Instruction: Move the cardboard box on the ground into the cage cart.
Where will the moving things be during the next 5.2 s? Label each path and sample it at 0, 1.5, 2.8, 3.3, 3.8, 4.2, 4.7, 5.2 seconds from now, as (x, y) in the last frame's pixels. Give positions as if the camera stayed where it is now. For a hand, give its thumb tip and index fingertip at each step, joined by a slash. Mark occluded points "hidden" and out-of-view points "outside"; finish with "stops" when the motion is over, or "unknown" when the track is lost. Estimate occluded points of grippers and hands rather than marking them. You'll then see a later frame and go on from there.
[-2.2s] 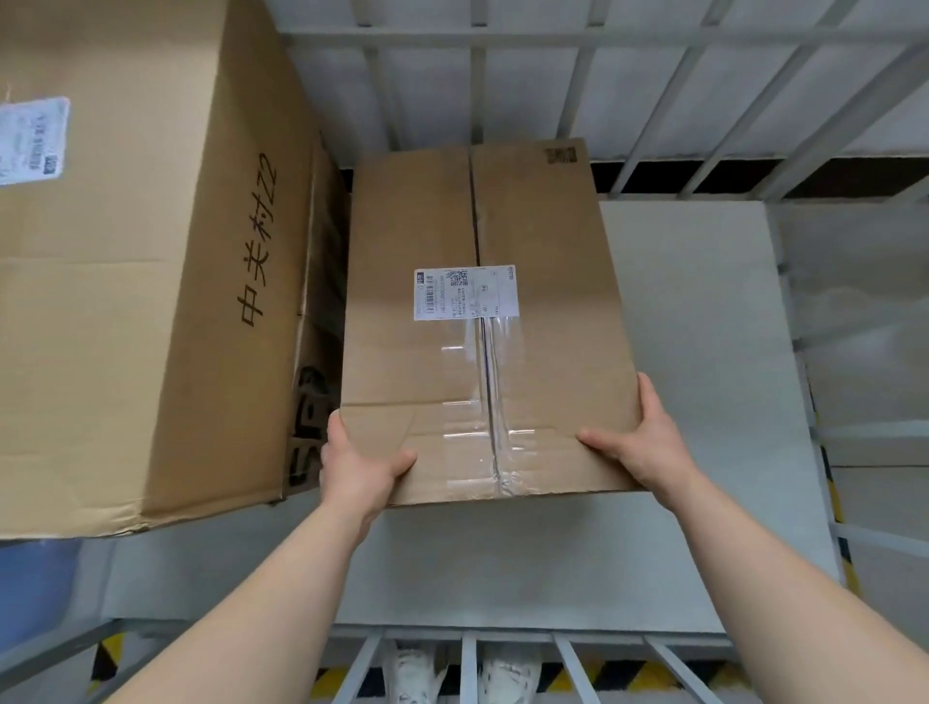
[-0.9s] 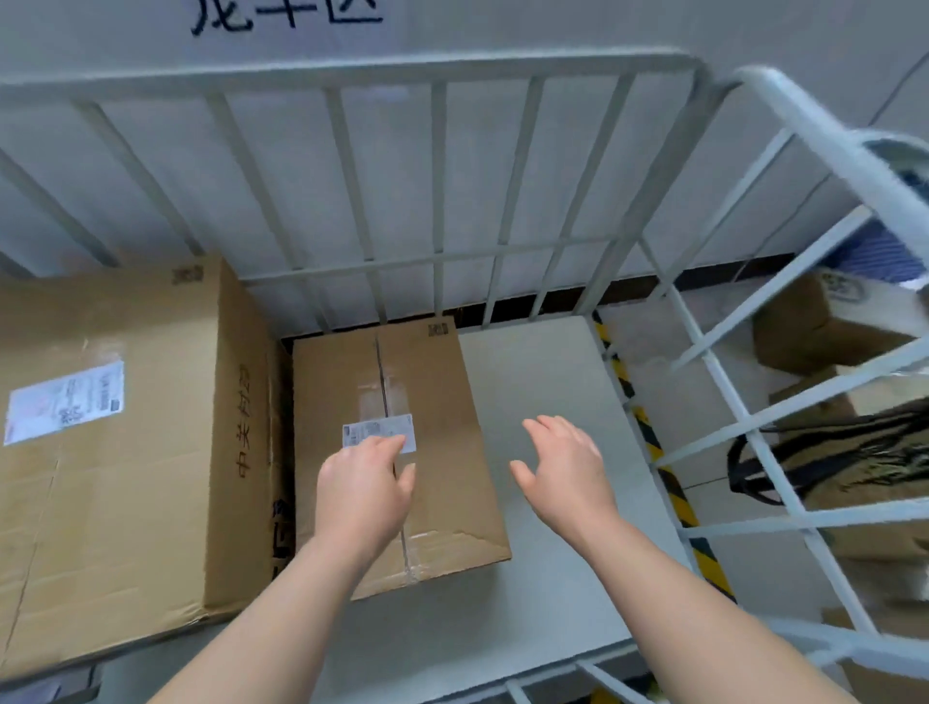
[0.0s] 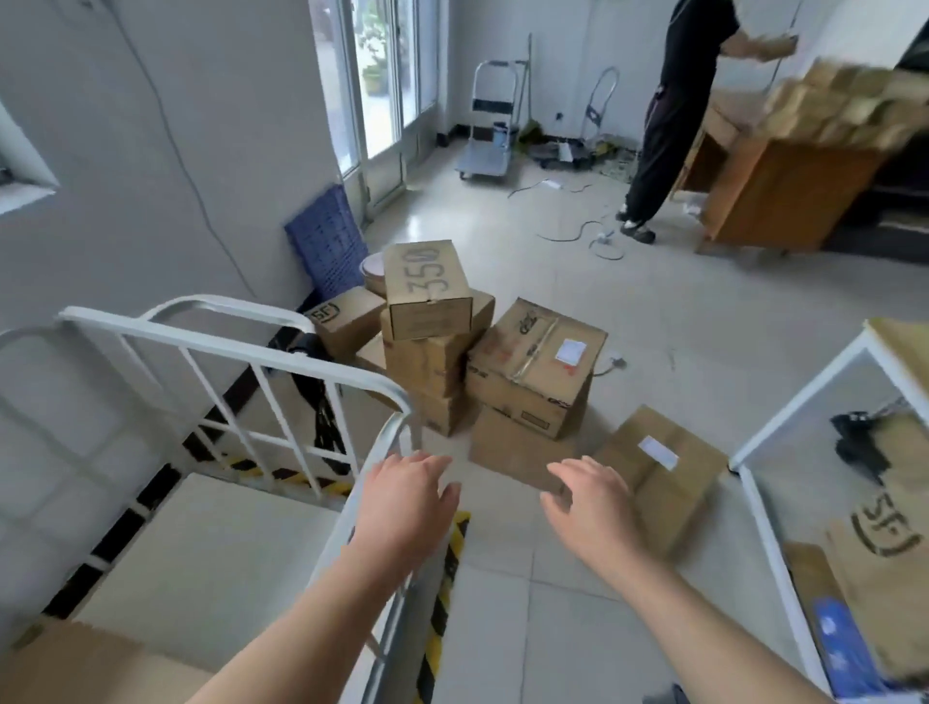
long cardboard box with crossed brown tape: (656, 472) (656, 472) (665, 470) (690, 431) (704, 311) (640, 240) (448, 197) (146, 253)
left hand: (458, 472)/(453, 447) (644, 448)/(634, 437) (629, 491)/(604, 459) (659, 437)/(625, 411) (669, 336)/(620, 312) (611, 285)/(544, 268) (426, 271)/(339, 273) (159, 377)/outside
right hand: (543, 495)/(548, 471) (707, 480)/(717, 481) (666, 512)/(695, 515) (704, 463)/(725, 474) (730, 349)/(752, 347) (684, 279)/(696, 269) (511, 250)/(521, 227) (279, 289)/(283, 248)

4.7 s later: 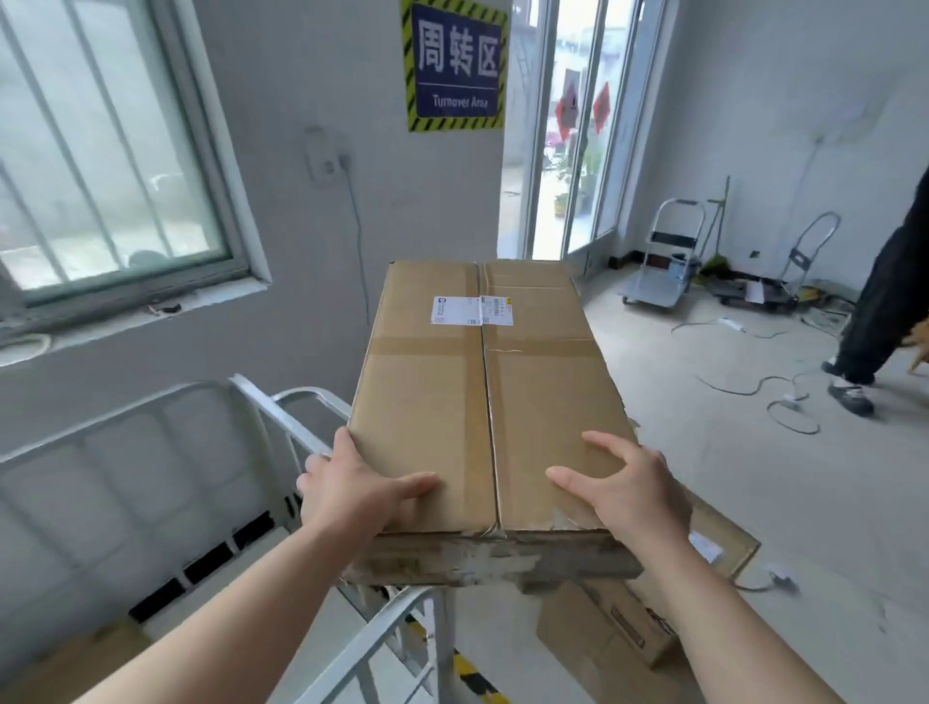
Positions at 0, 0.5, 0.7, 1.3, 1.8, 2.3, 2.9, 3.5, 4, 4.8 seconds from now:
long cardboard box with crossed brown tape: (486, 395) (240, 406) (123, 467) outside outside outside outside outside outside outside
left hand: (438, 469)/(362, 442) (130, 530)/outside outside unknown
right hand: (548, 468)/(581, 434) (275, 463)/(313, 412) (143, 528)/(194, 463) outside outside outside outside outside outside outside

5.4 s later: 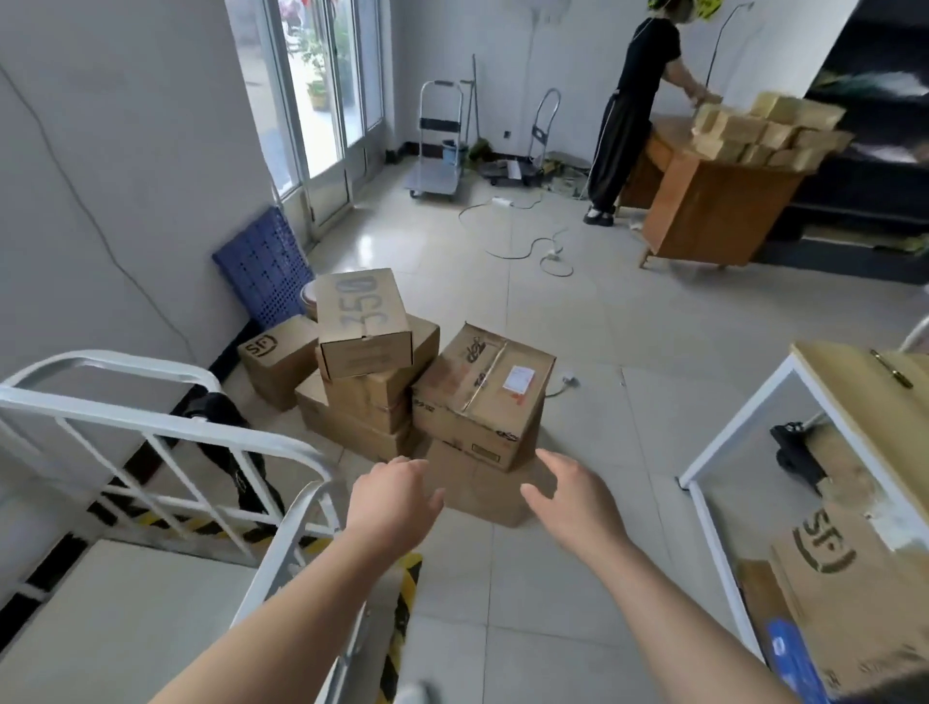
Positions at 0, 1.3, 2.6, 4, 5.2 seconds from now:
TOP logo box with red Chinese print: (483, 385) (483, 385) (557, 424) (626, 512) (626, 512)
wide brown box with QR code and red-stamped label: (482, 479) (482, 479) (482, 479) (482, 479) (496, 422)
left hand: (444, 482)/(427, 471) (454, 384)/(436, 372) (524, 439)/(500, 421) (543, 475)/(529, 454) (468, 451)/(434, 436)
right hand: (526, 483)/(537, 448) (514, 399)/(522, 394) (574, 462)/(605, 446) (586, 492)/(602, 486) (514, 456)/(537, 444)

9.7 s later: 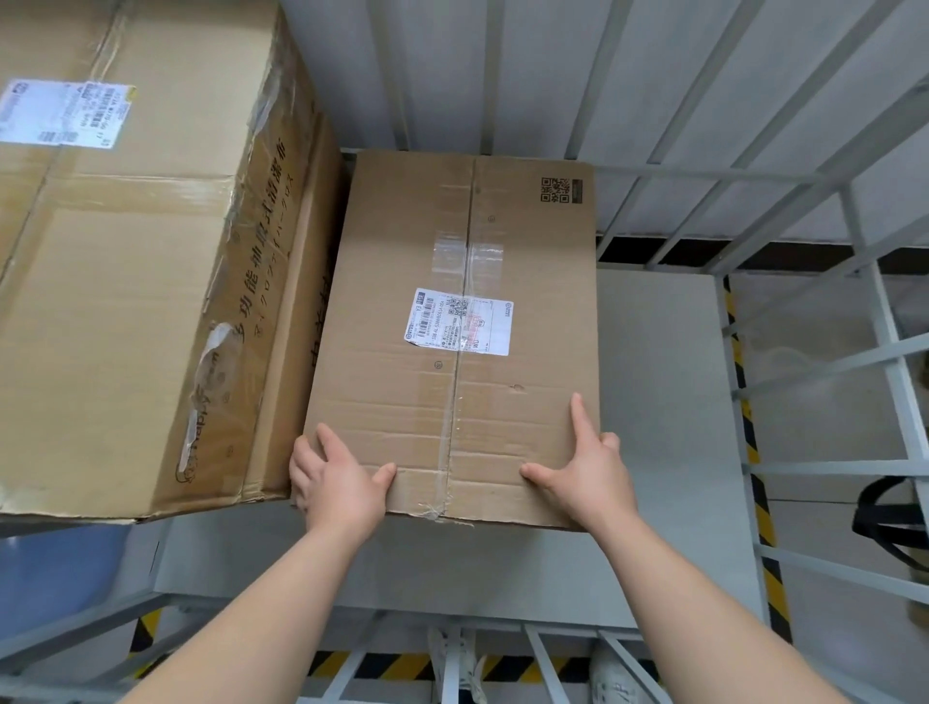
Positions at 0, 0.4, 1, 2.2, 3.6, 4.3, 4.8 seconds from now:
left hand: (390, 457)/(313, 424) (440, 441)/(395, 378) outside unknown
right hand: (523, 464)/(580, 392) (595, 453)/(624, 406) unknown

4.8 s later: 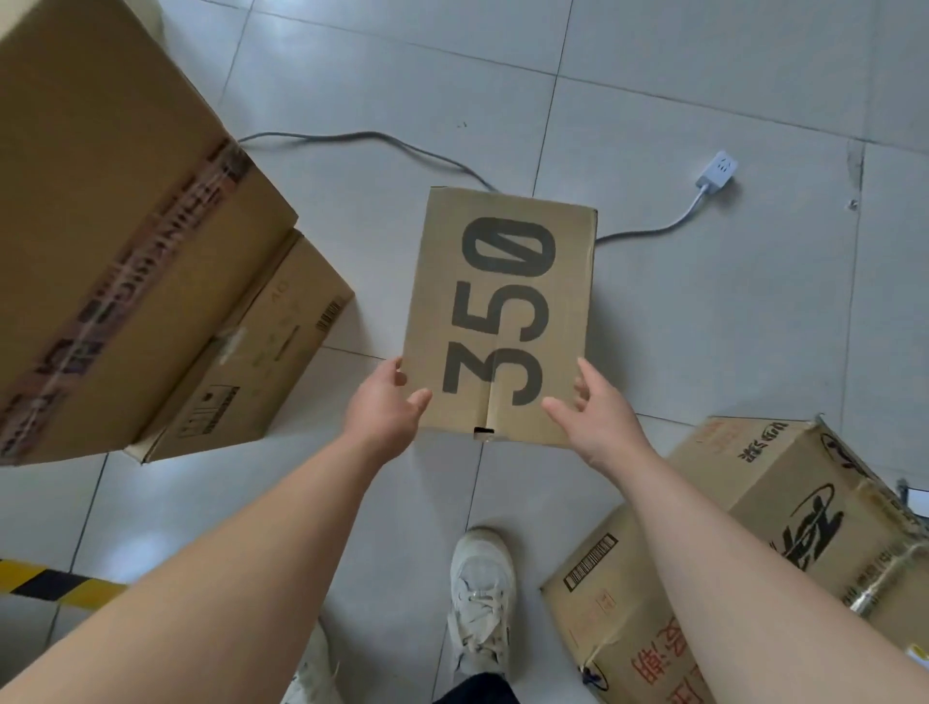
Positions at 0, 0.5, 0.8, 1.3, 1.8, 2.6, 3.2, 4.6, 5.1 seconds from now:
shoe box marked 350: (501, 312) (423, 338) (423, 338) (423, 338) (423, 338) (423, 338) (423, 338) (423, 338) hidden
square box with round logo and label: (116, 218) (116, 218) outside outside (421, 0) (569, 177) stops
taped box with green print and red 40: (247, 356) (247, 356) (247, 356) (247, 356) (247, 356) (247, 356) (247, 356) outside hidden
left hand: (428, 384)/(400, 355) (15, 191)/outside outside outside (217, 110)/(155, 105) (371, 254)/(309, 227) outside outside unknown
right hand: (543, 398)/(579, 355) (249, 105)/(302, 69) outside outside outside (635, 239)/(688, 172) (104, 215)/(143, 147) outside unknown

